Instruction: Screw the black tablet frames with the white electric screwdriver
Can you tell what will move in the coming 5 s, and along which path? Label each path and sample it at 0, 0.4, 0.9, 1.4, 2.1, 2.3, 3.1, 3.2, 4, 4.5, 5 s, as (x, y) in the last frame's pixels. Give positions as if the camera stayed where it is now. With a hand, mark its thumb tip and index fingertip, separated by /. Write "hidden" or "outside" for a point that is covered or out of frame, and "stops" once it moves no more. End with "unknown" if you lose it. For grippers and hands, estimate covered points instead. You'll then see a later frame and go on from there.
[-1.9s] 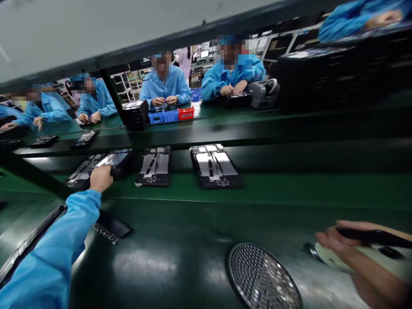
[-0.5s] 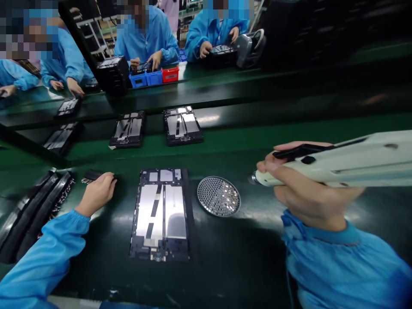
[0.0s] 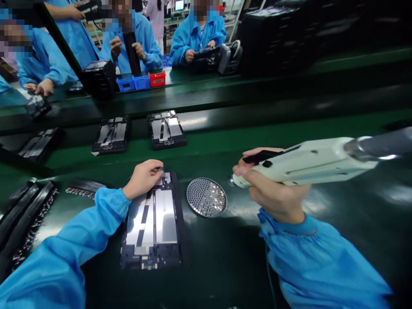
white electric screwdriver: (306, 163) (296, 164) (258, 185) (236, 194) (230, 196) (214, 188) (177, 175) (177, 176) (236, 195) (230, 193) (230, 193)
left hand: (161, 171)/(164, 167) (172, 181)/(175, 179) (172, 210)/(176, 193) (173, 219)/(175, 201) (177, 220)/(176, 202) stops
right hand: (237, 165)/(245, 157) (235, 166)/(242, 158) (215, 187)/(217, 176) (205, 198)/(204, 187) (204, 201)/(201, 187) (197, 194)/(193, 178) (169, 184)/(163, 174) (169, 184)/(164, 176) (211, 195)/(211, 185) (204, 197)/(202, 187) (204, 197)/(203, 187)

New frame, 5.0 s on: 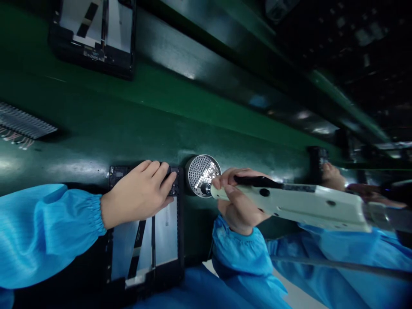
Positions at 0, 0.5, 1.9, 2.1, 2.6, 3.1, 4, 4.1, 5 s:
white electric screwdriver: (293, 202) (290, 204) (263, 193) (344, 203) (323, 144) (307, 141) (326, 148) (325, 145) (331, 148)
black tablet frame: (145, 228) (145, 228) (145, 228) (150, 229) (153, 94) (127, 28) stops
black tablet frame: (95, 30) (95, 30) (95, 30) (95, 30) (95, 30) outside (150, 220) (150, 224) (150, 224)
left hand: (173, 195)/(173, 173) (173, 195)/(171, 169) (174, 194)/(170, 169) (176, 234)/(176, 210) (145, 139)/(150, 120) (70, 58)/(67, 28) (166, 241)/(163, 223) (143, 209)/(136, 201) (62, 134)/(60, 133)
right hand: (225, 185)/(241, 178) (206, 182)/(226, 168) (187, 182)/(197, 178) (237, 178)/(258, 165) (274, 131)/(292, 137) (265, 133)/(284, 133) (282, 136)/(290, 142) (281, 136)/(290, 144) (281, 137)/(295, 144)

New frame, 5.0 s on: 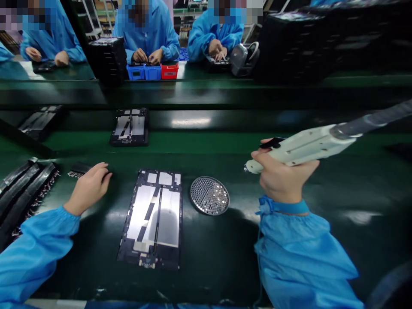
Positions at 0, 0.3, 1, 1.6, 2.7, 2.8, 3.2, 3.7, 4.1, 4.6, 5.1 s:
white electric screwdriver: (299, 149) (294, 149) (279, 148) (292, 150) (247, 191) (246, 191) (245, 193) (197, 180) (189, 181) (185, 188) (188, 183)
left hand: (114, 173)/(114, 174) (163, 173)/(166, 171) (180, 184)/(183, 183) (175, 192)/(181, 178) (182, 214)/(179, 191) (182, 214)/(179, 190) (182, 212)/(179, 190) (182, 211)/(180, 191) stops
right hand: (253, 150)/(270, 152) (250, 151)/(261, 150) (240, 150)/(250, 148) (252, 153)/(265, 146) (213, 192)/(214, 182) (213, 192)/(214, 182) (213, 195)/(213, 182) (183, 184)/(182, 171) (178, 189)/(173, 173) (176, 192)/(171, 182) (175, 192)/(172, 178)

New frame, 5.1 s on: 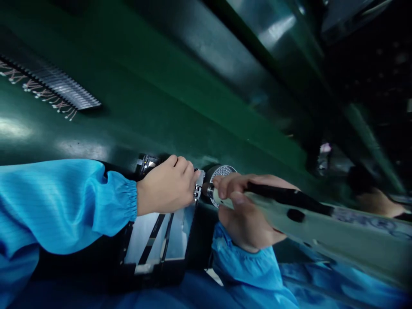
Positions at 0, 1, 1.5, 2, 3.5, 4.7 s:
white electric screwdriver: (319, 225) (346, 167) (364, 225) (321, 215) (368, 240) (350, 201)
left hand: (196, 196)/(195, 171) (170, 273)/(179, 255) (177, 270)/(181, 245) (186, 190)/(191, 165) (185, 191)/(192, 170) (191, 195)/(196, 181)
right hand: (228, 194)/(257, 184) (301, 147)/(312, 153) (279, 193)/(299, 184) (258, 190)/(271, 187) (288, 201)/(330, 198) (245, 170)/(271, 164)

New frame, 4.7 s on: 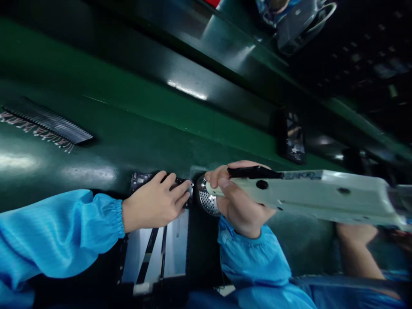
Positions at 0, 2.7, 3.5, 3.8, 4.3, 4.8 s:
white electric screwdriver: (299, 193) (324, 182) hidden outside hidden outside
black tablet frame: (156, 236) (161, 130) hidden hidden hidden hidden
left hand: (185, 207)/(189, 193) (162, 152)/(180, 148) (335, 210)/(374, 180) (313, 206)/(279, 184) (281, 215)/(310, 210) (353, 199)/(269, 198)
right hand: (219, 177)/(235, 169) (310, 172)/(293, 184) unknown

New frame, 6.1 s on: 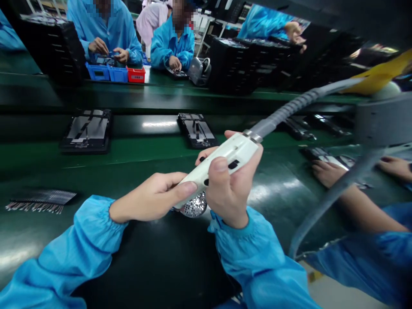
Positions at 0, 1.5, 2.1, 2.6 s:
white electric screwdriver: (219, 165) (220, 160) (232, 165) (224, 172)
left hand: (196, 194)/(192, 200) (201, 194)/(198, 185) (177, 165)/(171, 180) (175, 164)/(172, 177)
right hand: (213, 158)/(226, 137) (226, 149)/(225, 141) (250, 158)/(237, 146) (229, 175)/(227, 153)

